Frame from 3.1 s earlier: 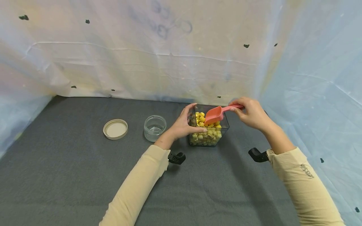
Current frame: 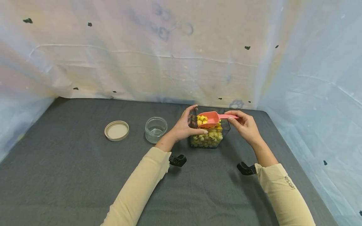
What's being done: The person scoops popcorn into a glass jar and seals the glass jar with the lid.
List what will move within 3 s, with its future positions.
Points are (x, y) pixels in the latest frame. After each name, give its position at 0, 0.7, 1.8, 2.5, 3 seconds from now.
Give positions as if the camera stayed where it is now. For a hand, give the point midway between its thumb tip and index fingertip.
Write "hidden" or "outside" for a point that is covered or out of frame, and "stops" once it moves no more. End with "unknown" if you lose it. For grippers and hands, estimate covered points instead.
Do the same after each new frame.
left hand: (200, 117) (199, 117) (199, 118) (194, 120) (186, 120)
right hand: (225, 116) (227, 116) (230, 119) (229, 122) (226, 124)

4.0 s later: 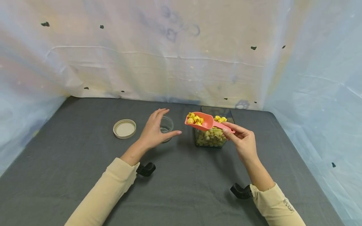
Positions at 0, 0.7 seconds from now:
pink plastic scoop: (204, 122) (195, 123)
left hand: (172, 121) (163, 123)
right hand: (221, 127) (212, 128)

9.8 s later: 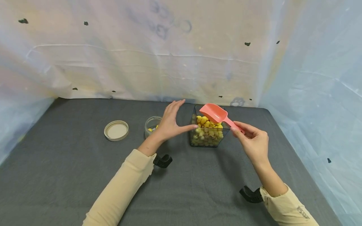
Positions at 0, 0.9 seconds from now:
left hand: (188, 112) (198, 114)
right hand: (231, 126) (239, 124)

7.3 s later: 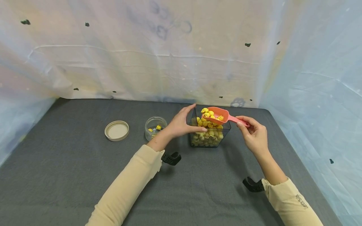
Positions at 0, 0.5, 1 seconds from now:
pink plastic scoop: (219, 116) (218, 117) (212, 118)
left hand: (198, 115) (188, 117) (176, 118)
right hand: (236, 121) (234, 122) (229, 124)

